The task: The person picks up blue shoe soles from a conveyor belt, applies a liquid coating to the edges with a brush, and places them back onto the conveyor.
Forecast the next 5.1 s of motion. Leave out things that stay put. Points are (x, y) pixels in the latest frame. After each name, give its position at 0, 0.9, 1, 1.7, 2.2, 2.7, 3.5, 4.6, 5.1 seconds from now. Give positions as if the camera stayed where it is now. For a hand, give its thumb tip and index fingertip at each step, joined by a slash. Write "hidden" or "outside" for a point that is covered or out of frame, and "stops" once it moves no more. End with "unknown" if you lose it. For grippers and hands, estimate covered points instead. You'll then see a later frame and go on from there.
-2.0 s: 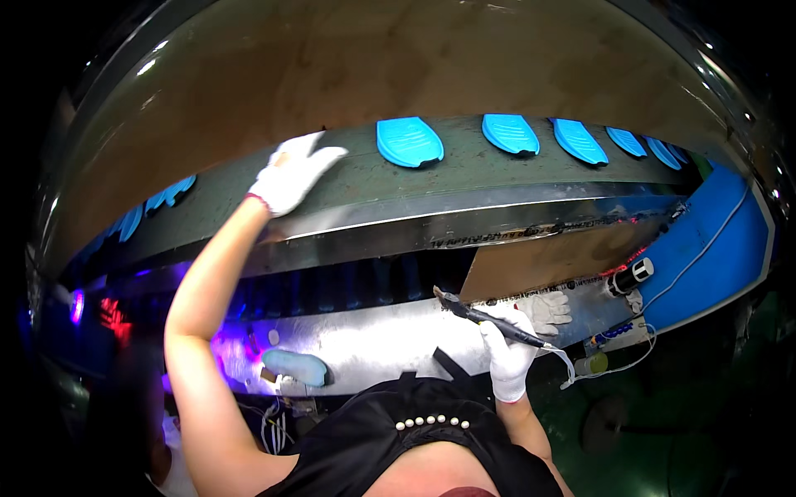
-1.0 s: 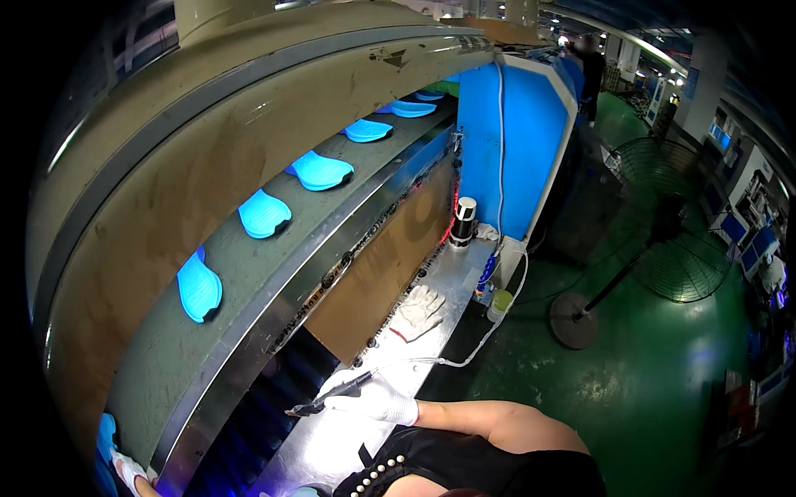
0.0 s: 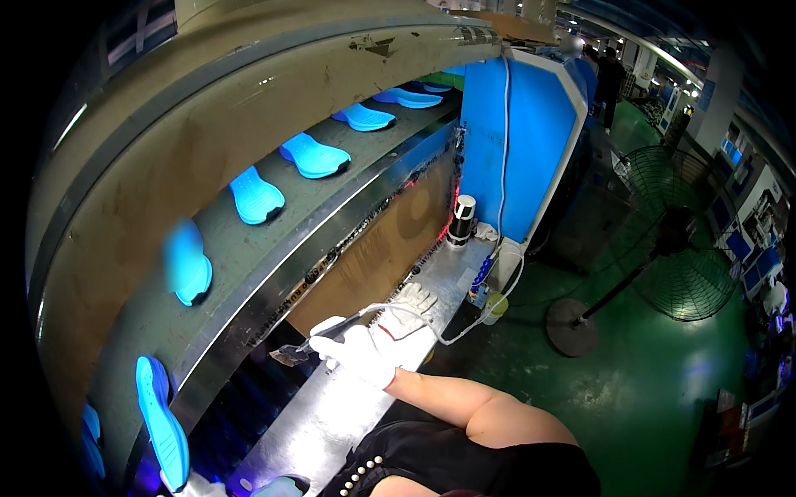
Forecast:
black coating brush with feed tube: (317, 340) (302, 391) (307, 397) (276, 402) (312, 449) (309, 455) (303, 439) (333, 384) (352, 354)
blue shoe sole: (162, 420) (229, 386) (225, 389) (233, 412) (231, 409) (256, 400) (240, 421) (157, 282) (169, 274)
left hand: (171, 472)/(155, 445) (226, 412)/(247, 355) (227, 415)/(249, 357) (226, 453)/(243, 384) (205, 423)/(231, 372) (223, 386)/(233, 387) (215, 413)/(216, 386) (188, 289)/(162, 288) (251, 249)/(230, 218)
right hand: (314, 342)/(313, 337) (294, 392)/(285, 386) (298, 396)/(288, 387) (288, 430)/(267, 416) (329, 445)/(315, 448) (316, 446)/(302, 451) (311, 432)/(290, 440) (334, 402)/(335, 377) (345, 367)/(351, 351)

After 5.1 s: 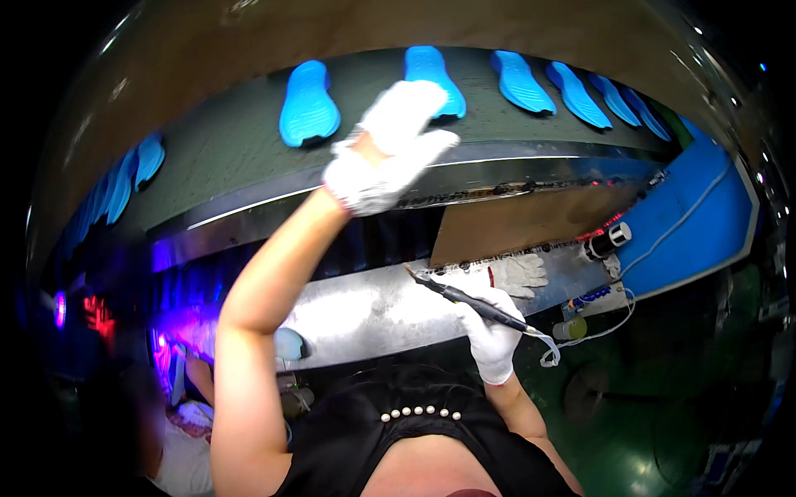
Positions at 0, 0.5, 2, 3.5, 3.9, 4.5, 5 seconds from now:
black coating brush with feed tube: (466, 299) (424, 286) (349, 225) (325, 339) (339, 383) (341, 340) (309, 348)
blue shoe sole: (149, 159) (146, 172) (304, 251) (266, 285) (314, 302) (294, 298) (284, 279)
left hand: (432, 140)/(425, 98) (147, 171)/(149, 176) (265, 289)/(323, 244) (224, 309)/(283, 261) (265, 291)/(287, 290) (245, 281)/(266, 273) (235, 274)/(269, 265)
right hand: (452, 308)/(465, 296) (415, 295)/(421, 276) (334, 241)/(338, 228) (329, 346)/(321, 336) (344, 384)/(326, 380) (353, 353)/(334, 349) (324, 360)/(305, 356)

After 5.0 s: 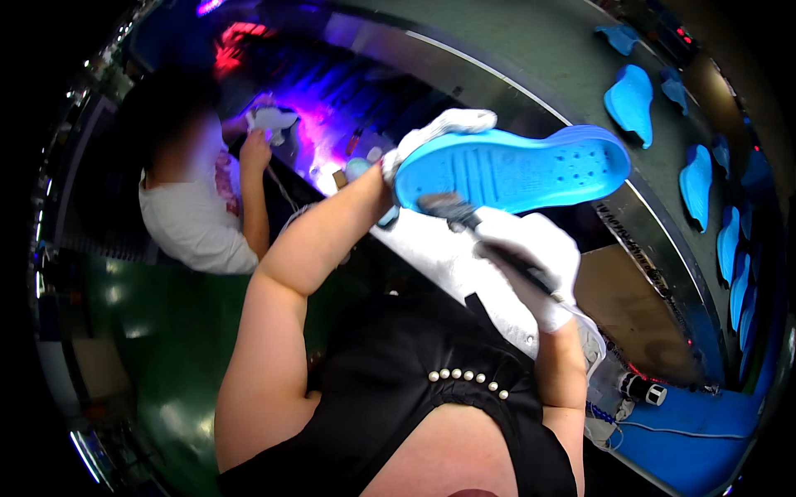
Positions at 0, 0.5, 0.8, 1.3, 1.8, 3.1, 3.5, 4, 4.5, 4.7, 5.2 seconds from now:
black coating brush with feed tube: (490, 244) (534, 277) (536, 284) (555, 278) (593, 258) (496, 240) (507, 245) (462, 266) (487, 252) (499, 245) (516, 237)
blue shoe sole: (510, 171) outside outside outside stops
blue shoe sole: outside outside outside outside (444, 31) (530, 145) (521, 138) (529, 196) (510, 194) (506, 188) (482, 160)
left hand: (481, 123)/(504, 148) (541, 16)/(543, 14) outside outside (343, 24)/(409, 36) (441, 144)/(527, 181) (441, 121)/(529, 155) (495, 141)/(522, 177) (510, 151)/(511, 170) (504, 139)/(505, 158) (476, 103)/(488, 135)
right hand: (484, 264)/(486, 247) (517, 290)/(537, 279) (522, 284)/(534, 278) (544, 276)/(546, 269) (601, 260)/(601, 255) (498, 222)/(502, 204) (496, 238)/(510, 215) (469, 268)/(463, 253) (484, 266)/(484, 252) (489, 265)/(485, 247) (509, 257)/(500, 236)

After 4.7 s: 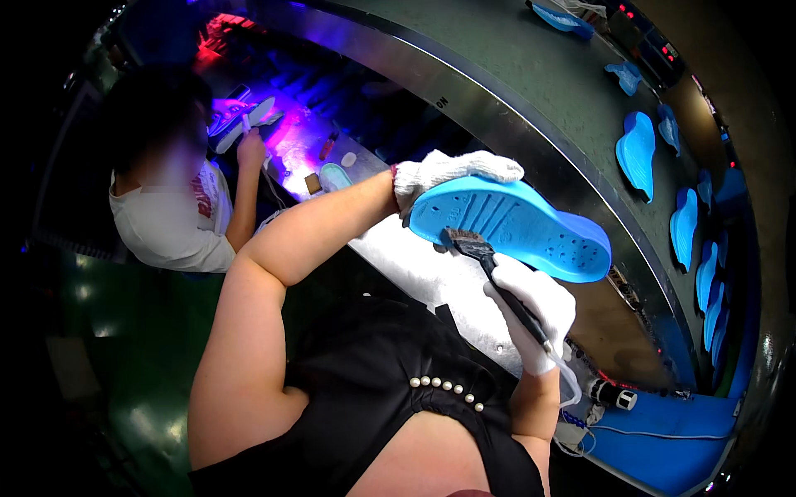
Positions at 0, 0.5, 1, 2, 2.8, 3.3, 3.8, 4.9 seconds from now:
black coating brush with feed tube: (500, 282) (516, 275) (502, 269) (517, 260) (557, 250) (509, 232) (549, 231) (431, 285)
blue shoe sole: (510, 226) (494, 200) (466, 12) outside stops
blue shoe sole: outside outside outside outside (367, 52) (476, 167) (481, 183) (473, 188)
left hand: (509, 174)/(506, 190) (492, 139)/(493, 167) outside/(474, 31) outside (312, 48)/(383, 55) (404, 156)/(487, 174) (416, 177)/(494, 198) (441, 140)/(496, 179)
right hand: (488, 299)/(488, 284) (507, 292)/(503, 274) (485, 277)/(499, 263) (512, 261)/(515, 254) (563, 250)/(565, 245) (496, 228)/(511, 217) (514, 232)/(524, 221) (448, 290)/(438, 282)

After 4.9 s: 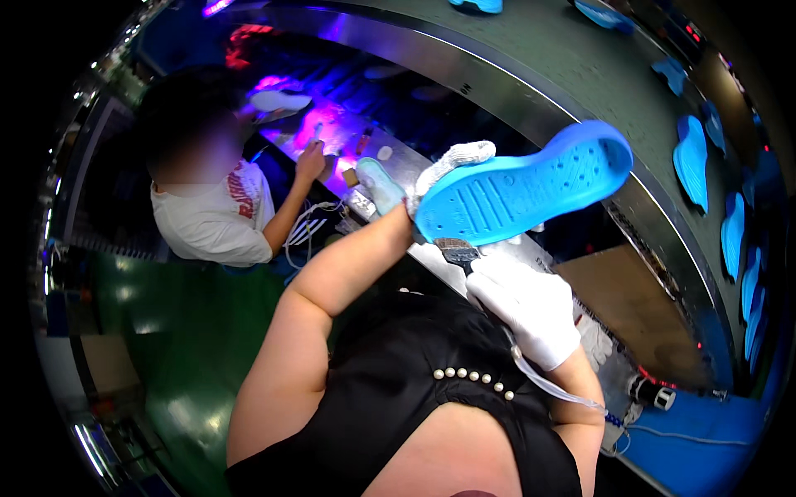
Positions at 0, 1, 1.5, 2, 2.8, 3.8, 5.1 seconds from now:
black coating brush with feed tube: (480, 286) (527, 263) (512, 275) (509, 247) (546, 273) (589, 271) (522, 286)
blue shoe sole: (522, 188) (511, 203) (524, 195) (515, 168) hidden outside hidden
blue shoe sole: outside outside outside outside outside (423, 17) (471, 246)
left hand: (488, 139)/(546, 178) (508, 161)/(517, 182) (514, 139)/(524, 163) (469, 128)/(542, 166) outside (357, 16)/(376, 5) (457, 272)/(485, 254)
right hand: (497, 291)/(487, 284) (516, 280)/(516, 268) (495, 290)/(499, 278) (507, 245)/(509, 234) (537, 273)/(550, 269) (589, 271)/(593, 265) (503, 278)/(514, 271)

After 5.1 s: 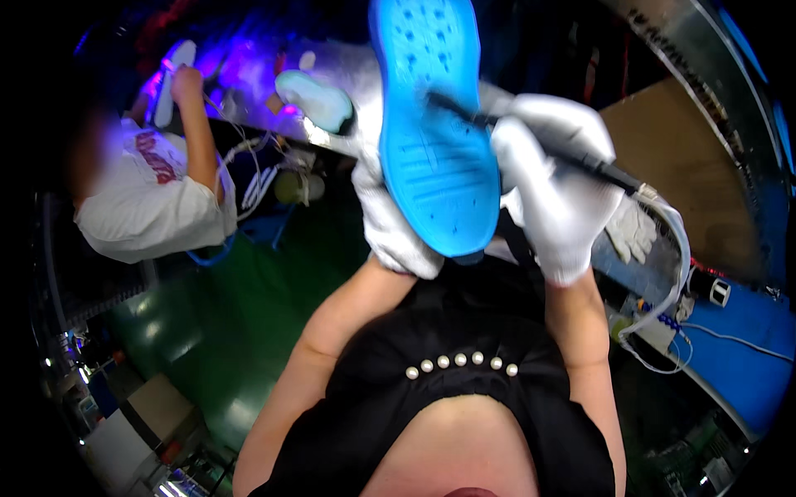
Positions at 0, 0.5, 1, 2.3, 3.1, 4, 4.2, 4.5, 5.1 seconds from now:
black coating brush with feed tube: (537, 143) (428, 229) (435, 147) (498, 70) outside (438, 9) (432, 41) (556, 48) (592, 110)
blue shoe sole: (432, 112) (393, 113) outside (480, 19) outside outside outside outside hidden
left hand: (408, 148)/(458, 118) (328, 158)/(412, 113) (241, 51)/(413, 11) outside outside outside outside unknown
right hand: (496, 137)/(513, 118) (415, 233)/(408, 208) (400, 151)/(400, 103) (509, 102)/(480, 60) (489, 8)/outside (437, 41)/outside (438, 75)/(394, 6) (629, 72)/(574, 46) (582, 132)/(601, 102)

